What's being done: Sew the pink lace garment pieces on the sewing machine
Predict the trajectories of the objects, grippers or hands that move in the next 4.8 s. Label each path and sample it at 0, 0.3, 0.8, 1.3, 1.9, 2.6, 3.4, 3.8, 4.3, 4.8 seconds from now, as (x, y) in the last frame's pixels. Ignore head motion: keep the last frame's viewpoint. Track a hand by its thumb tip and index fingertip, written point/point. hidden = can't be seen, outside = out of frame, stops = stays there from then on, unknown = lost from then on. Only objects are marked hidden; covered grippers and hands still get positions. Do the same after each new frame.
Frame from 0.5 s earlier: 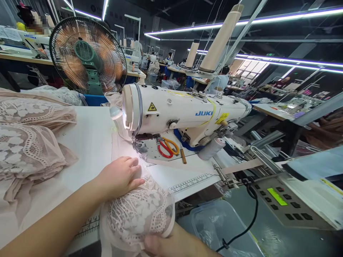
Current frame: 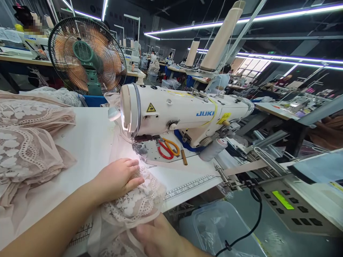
pink lace garment piece: (131, 206) (129, 201) (123, 196) (118, 192) (113, 197) (118, 199) (119, 197) (119, 195) (121, 195) (120, 189)
left hand: (144, 177)/(140, 175) (142, 176)/(139, 165) (140, 172)/(137, 161) (136, 166)/(133, 155) (135, 171)/(133, 159) (124, 172)/(133, 161) (126, 171)/(131, 177) (124, 166)/(130, 170) (126, 170)/(136, 170) (122, 163)/(136, 161)
right hand: (139, 232)/(123, 200) (133, 222)/(122, 189) (125, 208)/(120, 180) (121, 197)/(118, 177) (115, 227)/(106, 212) (145, 188)/(139, 187) (135, 188)/(129, 182) (139, 180)/(133, 179) (146, 174)/(146, 174) (146, 170)/(140, 163)

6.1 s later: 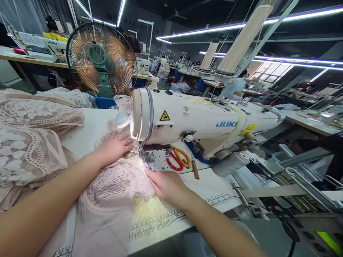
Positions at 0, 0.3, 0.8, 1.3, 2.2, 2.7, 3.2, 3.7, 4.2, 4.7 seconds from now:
pink lace garment piece: (117, 182) (113, 190) (127, 185) (128, 189) (130, 187) (130, 182) (137, 180) (133, 177) (132, 168) (130, 163)
left hand: (123, 148)/(131, 148) (133, 171)/(140, 167) (128, 151)/(123, 158) (123, 166)/(133, 157) (136, 163)/(134, 165) (132, 159)/(133, 157) (133, 202)/(134, 174) (124, 191)/(129, 160) (125, 175)/(128, 148) (125, 160)/(125, 140)
right hand: (151, 181)/(151, 182) (144, 187)/(151, 185) (140, 202)/(135, 180) (144, 189)/(138, 179) (146, 189)/(147, 190) (144, 184)/(141, 175) (152, 192)/(161, 194) (147, 187)/(146, 183) (144, 183)/(142, 170) (144, 183)/(144, 175)

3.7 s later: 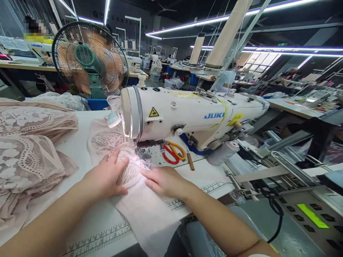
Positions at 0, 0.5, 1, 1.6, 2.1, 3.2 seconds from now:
pink lace garment piece: (131, 175) (130, 166) (128, 162) (124, 157) (121, 148) (114, 139)
left hand: (123, 190)/(126, 159) (123, 174)/(124, 148) (123, 160)/(121, 141) (143, 198)/(141, 186) (133, 185)/(138, 172) (135, 185)/(137, 178)
right hand: (146, 182)/(145, 179) (142, 179)/(140, 167) (143, 180)/(142, 172) (155, 189)/(159, 191) (158, 189)/(166, 191) (147, 185)/(143, 179)

